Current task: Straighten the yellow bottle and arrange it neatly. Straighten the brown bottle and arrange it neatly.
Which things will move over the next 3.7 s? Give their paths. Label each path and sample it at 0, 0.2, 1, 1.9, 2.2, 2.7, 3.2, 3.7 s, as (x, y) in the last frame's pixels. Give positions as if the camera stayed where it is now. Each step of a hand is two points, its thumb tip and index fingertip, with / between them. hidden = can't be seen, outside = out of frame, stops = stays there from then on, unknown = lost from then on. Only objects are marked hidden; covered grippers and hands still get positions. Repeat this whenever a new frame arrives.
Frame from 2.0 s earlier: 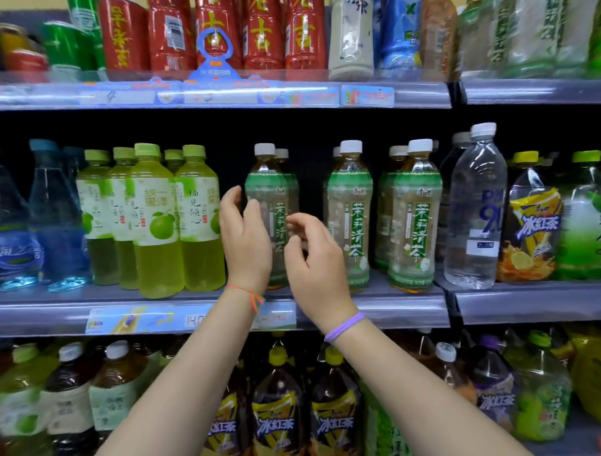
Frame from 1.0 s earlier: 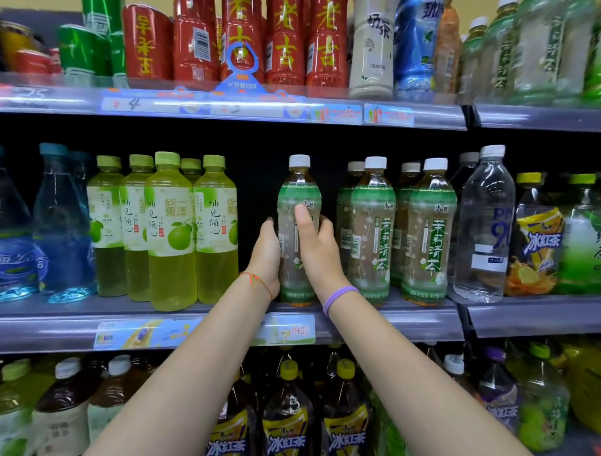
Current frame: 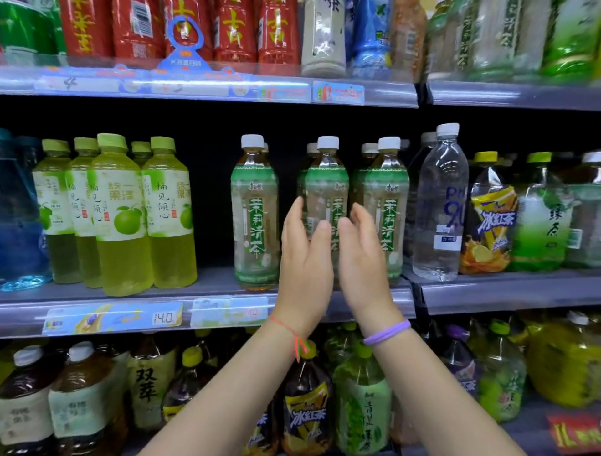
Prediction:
yellow-green pomelo drink bottle: (119, 216) (119, 216) (119, 216) (119, 216) (115, 211) (124, 208) (167, 213) (180, 214)
yellow-green pomelo drink bottle: (169, 212) (169, 212) (169, 212) (169, 212) (172, 211) (195, 207) hidden hidden
left hand: (325, 220)/(306, 196) (328, 208)/(300, 206) (329, 226)/(309, 211) (153, 229)/(131, 199) (144, 236)/(90, 200) (146, 241)/(104, 208) (175, 245)/(146, 209) (163, 201)/(201, 206)
right hand: (342, 216)/(352, 199) (337, 208)/(335, 205) (363, 229)/(356, 212) (196, 250)/(194, 231) (151, 249)/(190, 222) (173, 243)/(211, 231) (164, 223)/(207, 213) (166, 224)/(191, 215)

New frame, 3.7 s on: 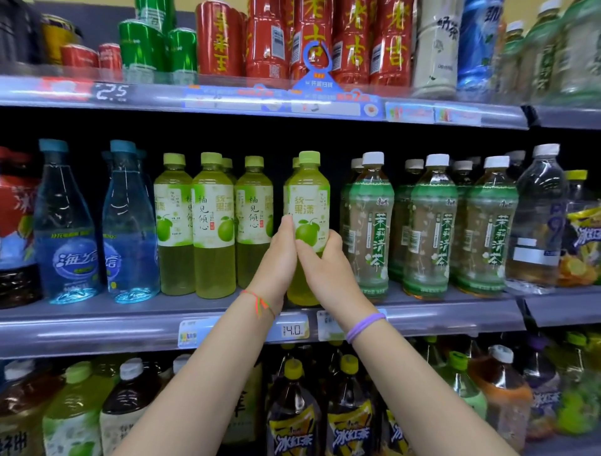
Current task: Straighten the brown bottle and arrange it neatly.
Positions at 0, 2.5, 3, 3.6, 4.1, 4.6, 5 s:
yellow-green pomelo drink bottle: (307, 228) hidden (331, 228) stops
yellow-green pomelo drink bottle: (213, 226) (213, 226) (215, 220) (224, 221) (269, 224) stops
left hand: (288, 215)/(312, 220) (282, 230)/(281, 213) (238, 253)/(188, 219) (246, 254)/(194, 222) (269, 265)/(246, 229) (253, 220)/(279, 223) (236, 226)/(246, 223)

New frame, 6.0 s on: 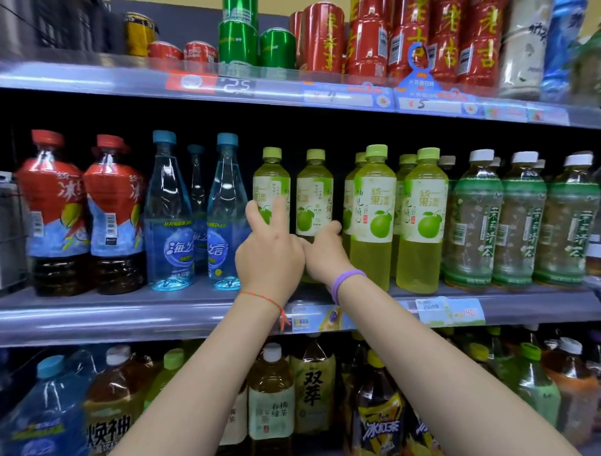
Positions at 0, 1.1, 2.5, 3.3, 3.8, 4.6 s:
yellow-green pomelo drink bottle: (271, 214) (308, 217) (317, 218) stops
yellow-green pomelo drink bottle: (314, 212) (292, 210) stops
blue drink bottle: (226, 213) (226, 213) (226, 213) (245, 215) (246, 216) (250, 216)
blue drink bottle: hidden hidden (209, 195) (209, 195) (221, 198) hidden
left hand: (281, 236)/(277, 199) (313, 195)/(284, 206) (196, 243)/(159, 201) (213, 220)/(215, 208) (205, 200)/(215, 217) (233, 211)/(247, 220)
right hand: (299, 238)/(325, 230) (281, 242)/(298, 231) (216, 251)/(249, 222) (242, 212)/(257, 221) (259, 201)/(241, 221) (269, 205)/(266, 221)

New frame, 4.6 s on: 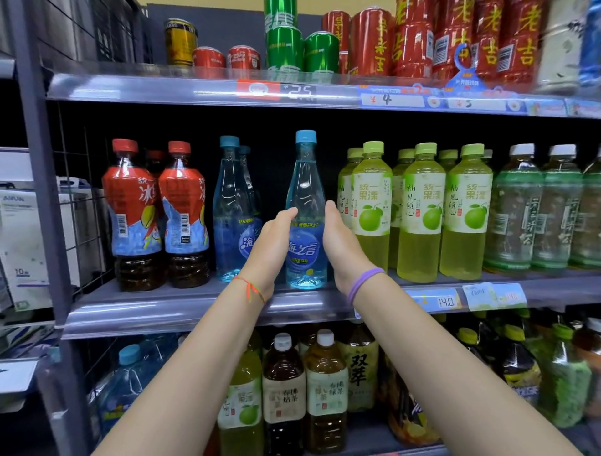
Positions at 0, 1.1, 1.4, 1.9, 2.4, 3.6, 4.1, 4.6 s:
blue drink bottle: (233, 211) (227, 211) (195, 188) (172, 207) (175, 207) (238, 198) (247, 210) (253, 212)
blue drink bottle: (251, 196) (251, 196) (251, 196) (243, 202) (252, 202) hidden hidden (232, 202)
left hand: (295, 209)/(302, 217) (219, 243)/(204, 214) (219, 217)/(198, 195) (192, 218)/(168, 202) (190, 220)/(163, 201) (257, 220)/(223, 193) (259, 229)/(238, 204) (260, 213)/(225, 205)
right hand: (328, 203)/(318, 217) (213, 245)/(245, 222) (201, 244)/(215, 200) (227, 218)/(228, 189) (230, 212)/(230, 193) (260, 220)/(258, 192) (256, 219)/(261, 190) (235, 215)/(232, 191)

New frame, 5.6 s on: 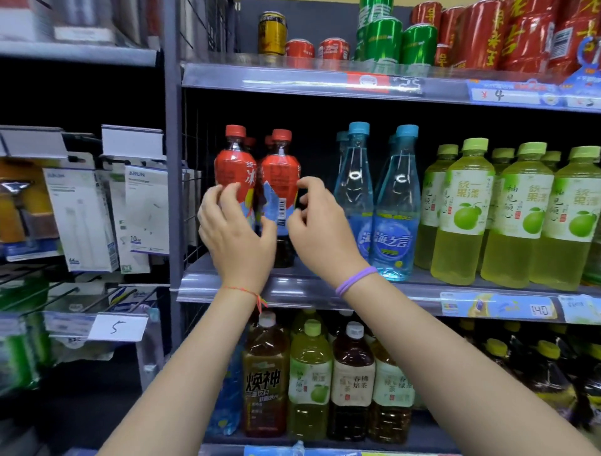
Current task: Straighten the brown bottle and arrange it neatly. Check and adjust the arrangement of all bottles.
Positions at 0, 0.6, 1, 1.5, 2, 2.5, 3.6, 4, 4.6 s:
red-labelled iced tea bottle: (280, 198) (280, 198) (276, 197) (283, 196) (248, 202) (223, 234) (218, 240) stops
red-labelled iced tea bottle: (235, 195) (234, 195) (236, 194) (233, 195) (220, 146) stops
red-labelled iced tea bottle: hidden (252, 174) (252, 174) (252, 174) (252, 174) (268, 194) (253, 189) stops
left hand: (262, 219)/(238, 191) (244, 219)/(211, 188) (240, 217)/(221, 189) (248, 218)/(213, 186) (257, 183)/(255, 195) (237, 215)/(219, 222) (232, 220)/(221, 221) stops
right hand: (296, 210)/(296, 186) (272, 214)/(287, 207) (261, 209)/(280, 208) (271, 213)/(286, 206) (246, 209)/(248, 224) (255, 216)/(280, 211) (258, 206)/(273, 204) (237, 203)/(247, 202) (241, 206)/(250, 205)

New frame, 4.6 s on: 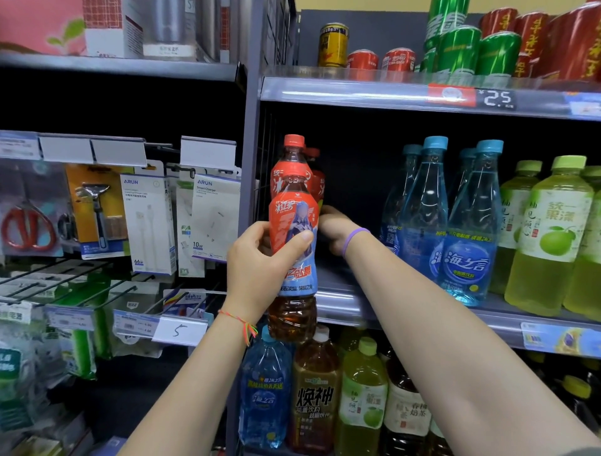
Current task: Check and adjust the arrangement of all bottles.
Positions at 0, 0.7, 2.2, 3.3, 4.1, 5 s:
red-labelled iced tea bottle: (292, 254) (302, 252) (346, 212) (346, 211) (341, 211) (339, 208)
red-labelled iced tea bottle: (293, 159) (293, 159) (290, 207) stops
red-labelled iced tea bottle: (316, 197) (344, 209) hidden hidden hidden hidden
left hand: (306, 234)/(291, 234) (320, 231)/(299, 234) (310, 223)/(276, 202) (307, 236)/(277, 213) (284, 190)/(288, 199) (283, 194)/(307, 208)
right hand: (297, 217)/(303, 215) (328, 225)/(336, 218) (325, 243)/(348, 227) (319, 246)/(355, 229) (353, 205)/(351, 213) (354, 202)/(331, 213)

